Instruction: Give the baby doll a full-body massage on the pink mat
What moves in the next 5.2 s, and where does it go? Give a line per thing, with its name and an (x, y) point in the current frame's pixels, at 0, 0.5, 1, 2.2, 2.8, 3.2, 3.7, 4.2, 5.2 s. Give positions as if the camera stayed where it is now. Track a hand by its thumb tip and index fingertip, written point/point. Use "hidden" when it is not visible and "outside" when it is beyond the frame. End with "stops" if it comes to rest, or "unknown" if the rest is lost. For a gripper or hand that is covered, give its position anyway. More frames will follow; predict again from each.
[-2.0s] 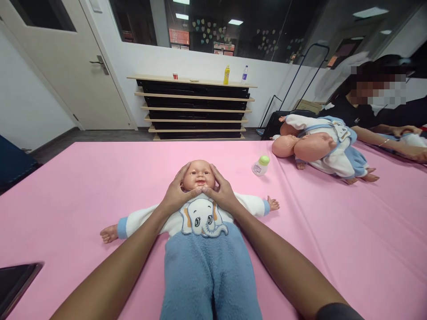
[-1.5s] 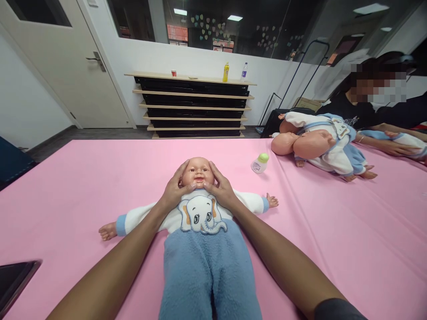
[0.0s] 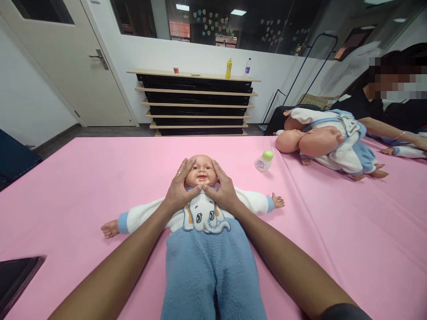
left hand: (201, 187)/(194, 160) (194, 185)/(194, 161) (200, 187)/(193, 160) (195, 181)/(193, 160) (203, 184)/(193, 159) (201, 181)/(193, 159) (191, 175)/(193, 159) (197, 178)/(193, 159) (195, 178)/(192, 159)
right hand: (204, 187)/(214, 160) (210, 185)/(214, 161) (203, 188)/(214, 160) (209, 181)/(215, 160) (203, 183)/(214, 159) (208, 179)/(214, 159) (215, 175)/(214, 160) (208, 180)/(214, 160) (210, 178)/(213, 160)

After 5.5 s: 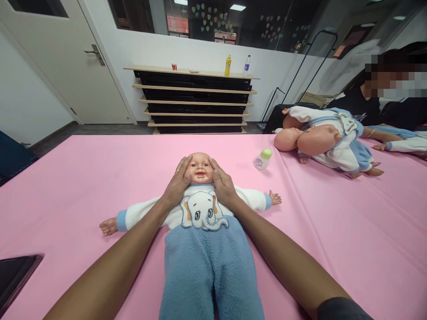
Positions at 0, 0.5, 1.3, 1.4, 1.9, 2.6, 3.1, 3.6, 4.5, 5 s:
left hand: (192, 175)/(191, 157) (194, 176)/(191, 157) (193, 174)/(191, 157) (188, 172)/(191, 157) (198, 179)/(191, 157) (201, 183)/(192, 157) (192, 173)/(191, 157) (197, 179)/(191, 157) (199, 182)/(188, 155) (197, 182)/(189, 156)
right hand: (213, 173)/(211, 158) (209, 175)/(211, 158) (209, 176)/(212, 158) (215, 172)/(212, 158) (205, 178)/(212, 157) (202, 182)/(213, 157) (214, 172)/(213, 158) (205, 179)/(212, 157) (201, 184)/(213, 158) (202, 183)/(212, 158)

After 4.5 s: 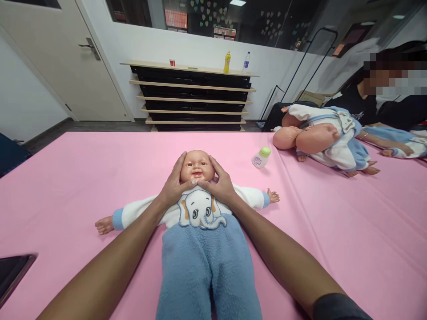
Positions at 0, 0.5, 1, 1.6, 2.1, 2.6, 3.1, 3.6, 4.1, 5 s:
baby doll in blue and white elephant romper: (202, 225) (202, 226) (202, 226) (202, 225) (201, 226) (202, 226) (202, 226) (202, 225) (202, 226) (212, 239)
left hand: (196, 180)/(186, 153) (195, 180)/(187, 154) (193, 177)/(186, 154) (187, 177)/(187, 155) (196, 180)/(187, 154) (189, 175)/(186, 155) (186, 172)/(188, 156) (196, 180)/(188, 155) (189, 175)/(187, 156) (240, 136)/(248, 143)
right hand: (199, 183)/(211, 156) (200, 181)/(210, 156) (208, 171)/(210, 156) (208, 173)/(210, 156) (201, 180)/(210, 156) (206, 174)/(210, 157) (208, 174)/(210, 157) (203, 178)/(211, 157) (213, 170)/(210, 158) (271, 169)/(275, 151)

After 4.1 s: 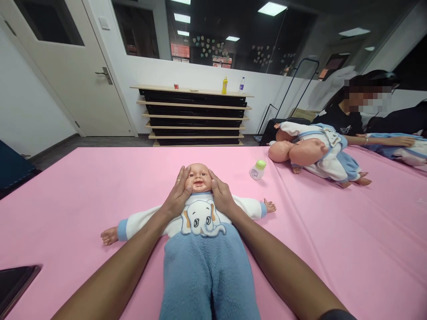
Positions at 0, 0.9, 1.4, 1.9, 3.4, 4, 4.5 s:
baby doll in blue and white elephant romper: (203, 235) (213, 244) (213, 244) (213, 244) (202, 239) (204, 240) (200, 237)
left hand: (191, 186)/(189, 168) (236, 151)/(244, 156) (244, 161)/(251, 166) unknown
right hand: (213, 181)/(210, 170) (266, 180)/(269, 163) (263, 175)/(262, 157) (231, 204)/(237, 169) (195, 245)/(192, 211) (198, 239)/(205, 206) (196, 241)/(192, 230)

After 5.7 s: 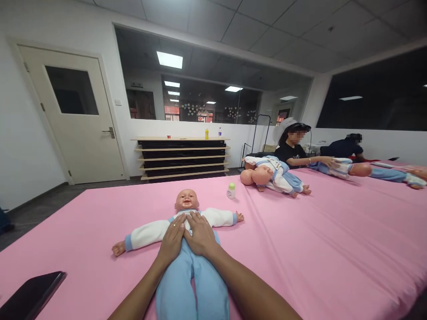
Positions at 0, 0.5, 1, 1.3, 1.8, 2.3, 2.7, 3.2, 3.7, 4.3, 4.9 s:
left hand: (183, 225)/(187, 215) (180, 223)/(182, 211) (199, 221)/(204, 216) (195, 222)/(196, 213) (196, 228)/(191, 213) (199, 231)/(203, 220) (197, 228)/(195, 213) (195, 240)/(196, 220) (197, 230)/(197, 214) (180, 252)/(176, 231) (197, 232)/(198, 214)

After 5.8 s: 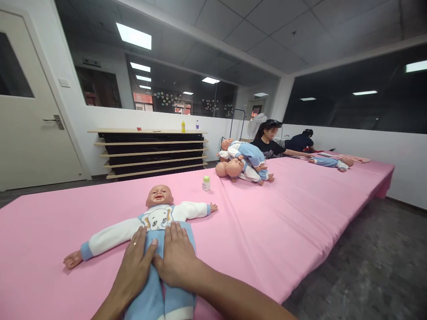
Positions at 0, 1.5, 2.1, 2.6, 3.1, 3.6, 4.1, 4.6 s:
left hand: (154, 242)/(149, 223) (163, 234)/(159, 214) (168, 224)/(165, 212) (160, 243)/(146, 227) (170, 228)/(170, 212) (170, 223)/(155, 214) (169, 243)/(168, 220) (169, 222)/(169, 209)
right hand: (155, 251)/(167, 224) (152, 248)/(154, 220) (158, 234)/(163, 214) (161, 257)/(172, 230) (153, 236)/(150, 217) (166, 230)/(175, 212) (159, 257)/(149, 231) (158, 235)/(157, 212)

